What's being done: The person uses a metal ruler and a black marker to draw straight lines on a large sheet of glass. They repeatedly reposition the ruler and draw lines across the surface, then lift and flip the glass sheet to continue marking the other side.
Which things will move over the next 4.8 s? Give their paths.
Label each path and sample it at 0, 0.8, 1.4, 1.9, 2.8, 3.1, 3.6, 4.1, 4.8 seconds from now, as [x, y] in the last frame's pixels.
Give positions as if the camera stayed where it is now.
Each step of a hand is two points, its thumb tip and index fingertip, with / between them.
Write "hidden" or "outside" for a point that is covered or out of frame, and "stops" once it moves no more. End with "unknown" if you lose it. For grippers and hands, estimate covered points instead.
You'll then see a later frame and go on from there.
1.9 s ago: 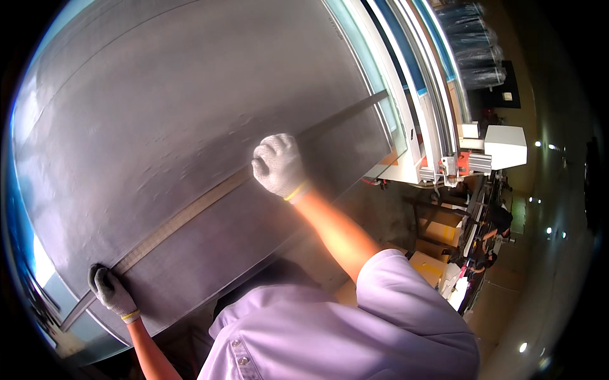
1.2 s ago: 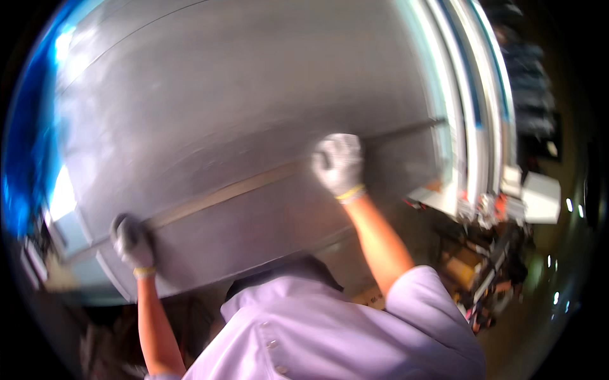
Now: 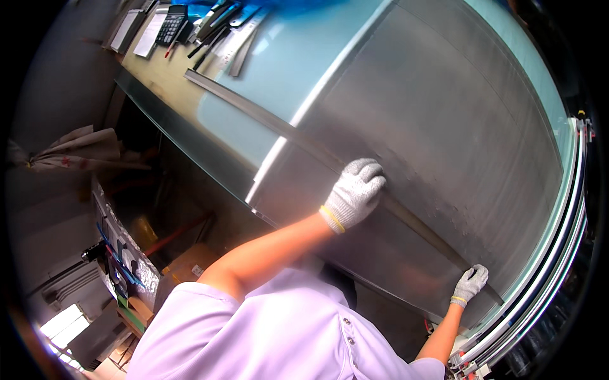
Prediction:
long metal ruler: [366, 190] [316, 147] [316, 147] [320, 152] [363, 182] [382, 198] [388, 209] [392, 214] [454, 260]
black marker: hidden [262, 68] [385, 148] [328, 132] [407, 191] [440, 219] [473, 254] [488, 273] [502, 289]
left hand: [374, 186]/[381, 179] [244, 93]/[244, 87] [316, 187]/[320, 174] [321, 182]/[323, 168] [312, 177]/[316, 168] [310, 173]/[316, 164] [300, 164]/[308, 158] [292, 158]/[298, 152] [426, 261]/[434, 259]
right hand: [472, 271]/[476, 268] [357, 172]/[357, 159] [369, 139]/[370, 138] [312, 129]/[316, 126] [392, 185]/[393, 184] [428, 212]/[429, 212] [466, 248]/[465, 248] [484, 267]/[482, 268] [499, 286]/[498, 285]

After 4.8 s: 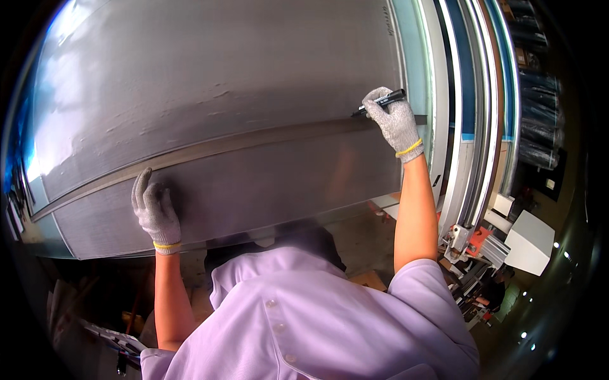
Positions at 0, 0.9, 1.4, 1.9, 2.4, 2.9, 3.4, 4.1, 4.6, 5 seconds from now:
long metal ruler: [228, 143] [263, 137] [239, 142] [91, 193] [81, 191] [94, 180] [85, 182] [142, 160] [158, 157] [188, 150]
black marker: [381, 102] [423, 104] [436, 103] [100, 143] [49, 183] [45, 187] [49, 184] [75, 160] [112, 150] [212, 112]
left hand: [160, 190]/[156, 183] [163, 186]/[161, 177] [169, 185]/[165, 177] [148, 198]/[136, 193] [107, 202]/[96, 195] [109, 205]/[97, 191] [107, 205]/[96, 192] [100, 202]/[93, 201] [97, 203]/[92, 200] [93, 203]/[90, 198]
right hand: [365, 101]/[366, 103] [412, 101]/[411, 103] [440, 100]/[436, 94] [95, 152]/[97, 146] [46, 192]/[49, 189] [45, 198]/[47, 194] [51, 194]/[51, 193] [71, 176]/[80, 169] [104, 165]/[114, 158] [193, 125]/[207, 123]

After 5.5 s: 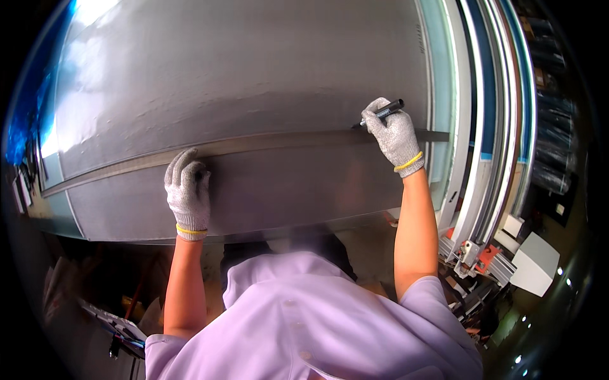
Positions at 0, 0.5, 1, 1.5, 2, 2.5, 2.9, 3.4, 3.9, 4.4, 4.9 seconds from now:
long metal ruler: [247, 143] [266, 141] [263, 131] [204, 100] [204, 100] [204, 100] [204, 100] [204, 100] [204, 100] [193, 117] [200, 116]
black marker: [380, 113] [440, 122] [448, 122] [397, 179] [299, 211] [153, 203] [148, 205] hidden hidden hidden [68, 164]
large gray sheet: [243, 76] [243, 76] [243, 76] [243, 76] [243, 76] [213, 35] [232, 32] [233, 71] stops
left hand: [200, 172]/[197, 165] [205, 162]/[203, 156] [207, 161]/[205, 154] [314, 202]/[309, 182] [268, 229]/[257, 214] [145, 207]/[138, 203] [141, 204]/[136, 204] [73, 183]/[73, 178] [47, 163]/[45, 163] [51, 169]/[46, 165] [68, 175]/[66, 171]
right hand: [363, 114]/[367, 117] [430, 116]/[428, 121] [441, 116]/[439, 120] [391, 181]/[378, 172] [276, 229]/[272, 216] [192, 196]/[188, 186] [195, 190]/[192, 180] [199, 182]/[194, 175] [213, 183]/[209, 176] [165, 151]/[159, 133] [167, 144]/[167, 134]

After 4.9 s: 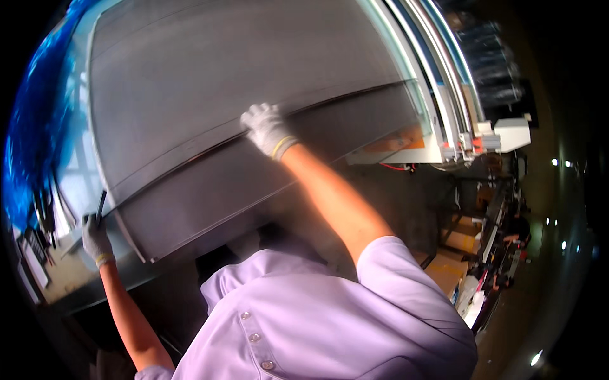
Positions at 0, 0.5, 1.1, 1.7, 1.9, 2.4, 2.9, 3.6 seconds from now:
long metal ruler: [214, 149] [239, 199] [253, 192] [251, 195] [253, 195] [225, 206] [227, 209] [241, 205]
black marker: [100, 207] [110, 251] [115, 253] [116, 252] [118, 254] [129, 253] [129, 256] [208, 231]
left hand: [102, 219]/[97, 217] [117, 255]/[115, 256] [122, 255]/[122, 257] [123, 255]/[122, 257] [125, 253]/[124, 258] [132, 251]/[126, 247] [131, 253]/[125, 247] [189, 221]/[186, 211]
right hand: [247, 134]/[248, 124] [261, 180]/[267, 177] [281, 171]/[282, 167] [283, 168]/[283, 165] [283, 165]/[284, 163] [292, 164]/[290, 160] [293, 164]/[291, 161] [324, 150]/[322, 145]

